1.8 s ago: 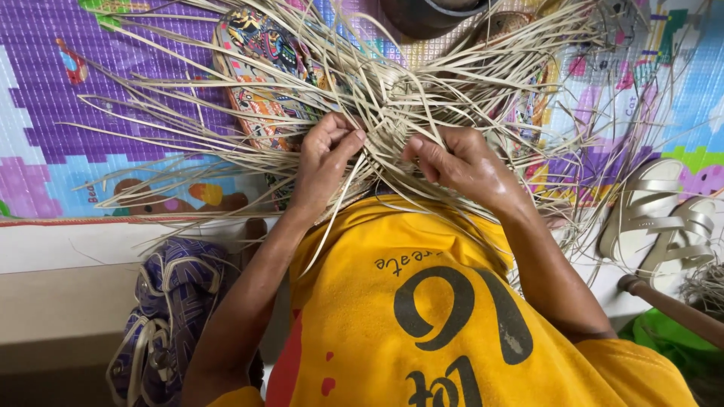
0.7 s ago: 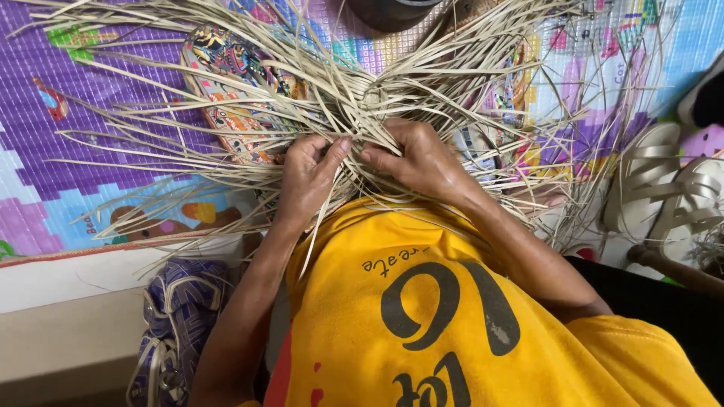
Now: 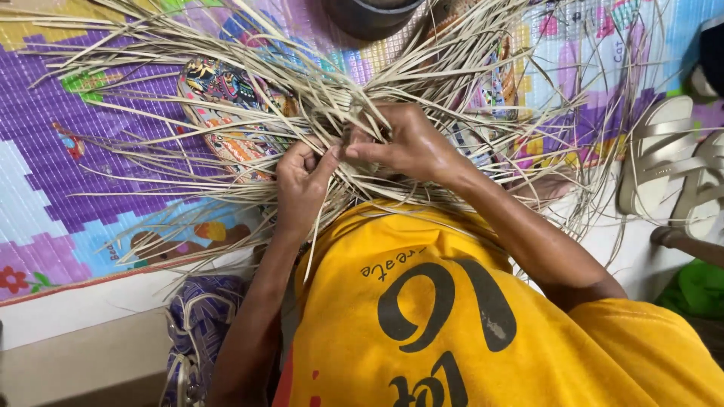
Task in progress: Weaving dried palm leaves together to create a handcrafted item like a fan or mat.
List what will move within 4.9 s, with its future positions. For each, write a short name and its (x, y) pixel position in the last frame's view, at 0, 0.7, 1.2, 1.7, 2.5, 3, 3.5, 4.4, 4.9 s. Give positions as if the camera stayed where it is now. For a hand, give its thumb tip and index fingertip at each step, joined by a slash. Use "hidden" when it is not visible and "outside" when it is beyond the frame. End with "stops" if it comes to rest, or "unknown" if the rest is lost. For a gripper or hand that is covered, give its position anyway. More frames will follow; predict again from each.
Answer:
partly woven dried palm leaf piece: (356, 133) (355, 137) (362, 153) (366, 156) (370, 142) (365, 144) (368, 135) (362, 133) (357, 135)
left hand: (337, 152)/(329, 166) (341, 154)/(337, 155) (343, 159)/(342, 164) (343, 163)/(343, 169) (354, 147)/(333, 180) (358, 162)/(353, 165) (354, 153)/(338, 149) (318, 104)/(316, 102) (147, 104)/(165, 108)
right hand: (351, 155)/(353, 143) (347, 160)/(353, 158) (334, 136)/(352, 127) (320, 135)/(338, 132) (370, 172)/(391, 173) (342, 144)/(354, 144) unknown

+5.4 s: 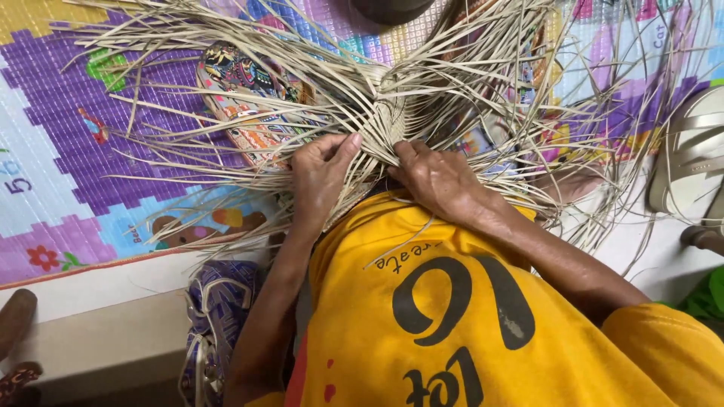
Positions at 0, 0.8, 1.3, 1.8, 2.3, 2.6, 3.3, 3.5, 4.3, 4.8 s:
left hand: (356, 137)/(360, 145) (354, 143)/(345, 143) (352, 140)/(341, 129) (364, 147)/(375, 145) (372, 137)/(373, 138) (375, 140)/(363, 132) (381, 134)/(381, 143) (382, 130)/(372, 139) (376, 154)/(348, 138) (378, 201)/(382, 191)
right hand: (396, 173)/(404, 159) (343, 146)/(344, 139) (501, 137)/(497, 137) (429, 100)/(418, 94) (391, 110)/(375, 109) (386, 105)/(380, 101) (392, 115)/(387, 118) (388, 117)/(388, 115) (301, 233)/(284, 219) (403, 121)/(407, 123)

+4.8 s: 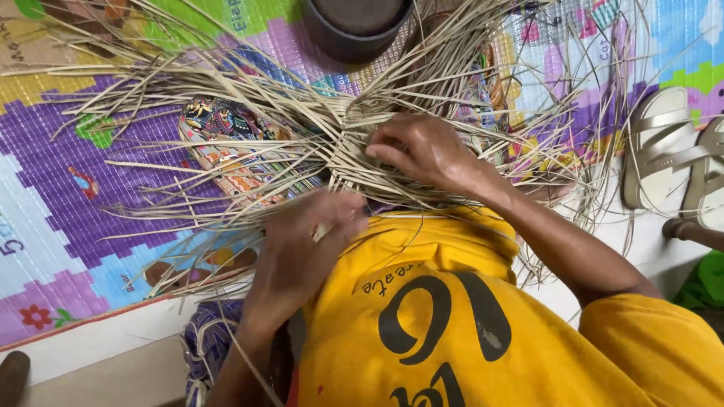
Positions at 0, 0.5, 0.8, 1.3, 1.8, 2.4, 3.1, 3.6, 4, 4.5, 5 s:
left hand: (355, 225)/(358, 215) (326, 169)/(325, 170) (328, 173)/(336, 180) (328, 180)/(339, 181) (336, 174)/(342, 179) (341, 175)/(340, 178) (344, 176)/(345, 182) (342, 171)/(348, 175) (342, 166)/(346, 177) (341, 165)/(345, 178) (345, 169)/(342, 166)
right hand: (373, 147)/(378, 148) (376, 185)/(384, 188) (360, 170)/(366, 165) (342, 188)/(348, 186) (351, 181)/(358, 183) (327, 171)/(335, 176) (336, 164)/(347, 155) (331, 164)/(332, 156) (362, 187)/(358, 178) (360, 177)/(367, 178) (335, 155)/(336, 139)

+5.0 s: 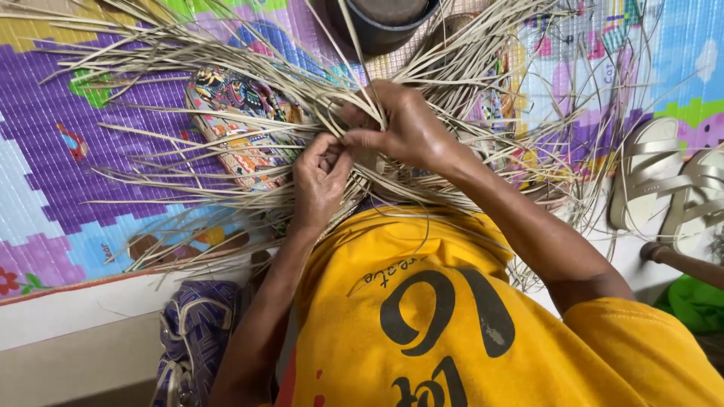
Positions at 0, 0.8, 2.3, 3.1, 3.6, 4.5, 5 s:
right hand: (350, 137)/(353, 121) (352, 147)/(361, 154) (350, 141)/(378, 146) (341, 146)/(359, 125) (366, 157)/(386, 150) (357, 144)/(360, 150) (356, 138)/(369, 96)

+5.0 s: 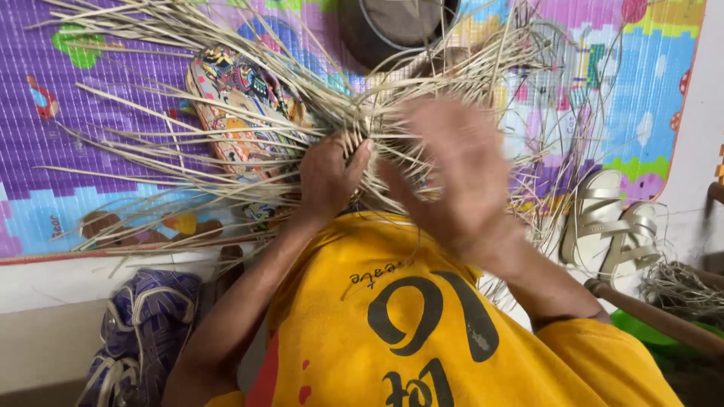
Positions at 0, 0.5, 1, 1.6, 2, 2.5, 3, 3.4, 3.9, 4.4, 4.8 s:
partly woven dried palm leaf piece: (373, 145) (373, 149) (365, 155) (361, 152) (366, 146) (361, 157) (370, 141) (377, 140) (383, 146) (368, 134) (369, 163)
left hand: (366, 149)/(360, 158) (367, 138)/(353, 153) (291, 72)/(291, 82) (321, 181)/(326, 176) (347, 151)/(347, 149) (342, 145)/(338, 146) (347, 153)/(356, 136) (359, 143)/(359, 131) (371, 151)/(375, 137) (348, 147)/(350, 134) (348, 164)/(347, 152)
right hand: (382, 140)/(423, 99) (378, 185)/(383, 184) (400, 184)/(399, 187) (404, 168)/(408, 175) (397, 177)/(399, 184) (354, 158)/(350, 144) (381, 144)/(381, 144) (460, 176)/(446, 176) (380, 192)/(382, 180) unknown

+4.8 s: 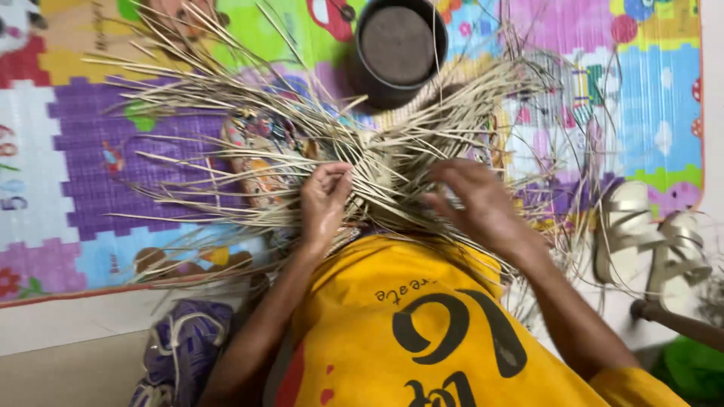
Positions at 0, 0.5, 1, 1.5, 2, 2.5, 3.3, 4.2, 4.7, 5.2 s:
partly woven dried palm leaf piece: (371, 172) (366, 158) (369, 165) (369, 167) (375, 149) (298, 173) (365, 161) stops
left hand: (352, 175)/(350, 164) (350, 155)/(344, 169) (353, 165)/(353, 173) (361, 163)/(358, 173) (344, 166)/(351, 149) (265, 179)/(251, 180) (338, 179)/(328, 179) (334, 184)/(345, 184) (347, 184)/(351, 184) (349, 181)/(353, 183)
right hand: (428, 197)/(432, 179) (370, 214)/(374, 173) (371, 149)/(357, 137) (370, 156)/(367, 155) (297, 248)/(297, 240) (312, 188)/(285, 172) (376, 184)/(375, 189) (354, 187)/(352, 184) (369, 173)/(362, 175) (367, 186)/(368, 186)

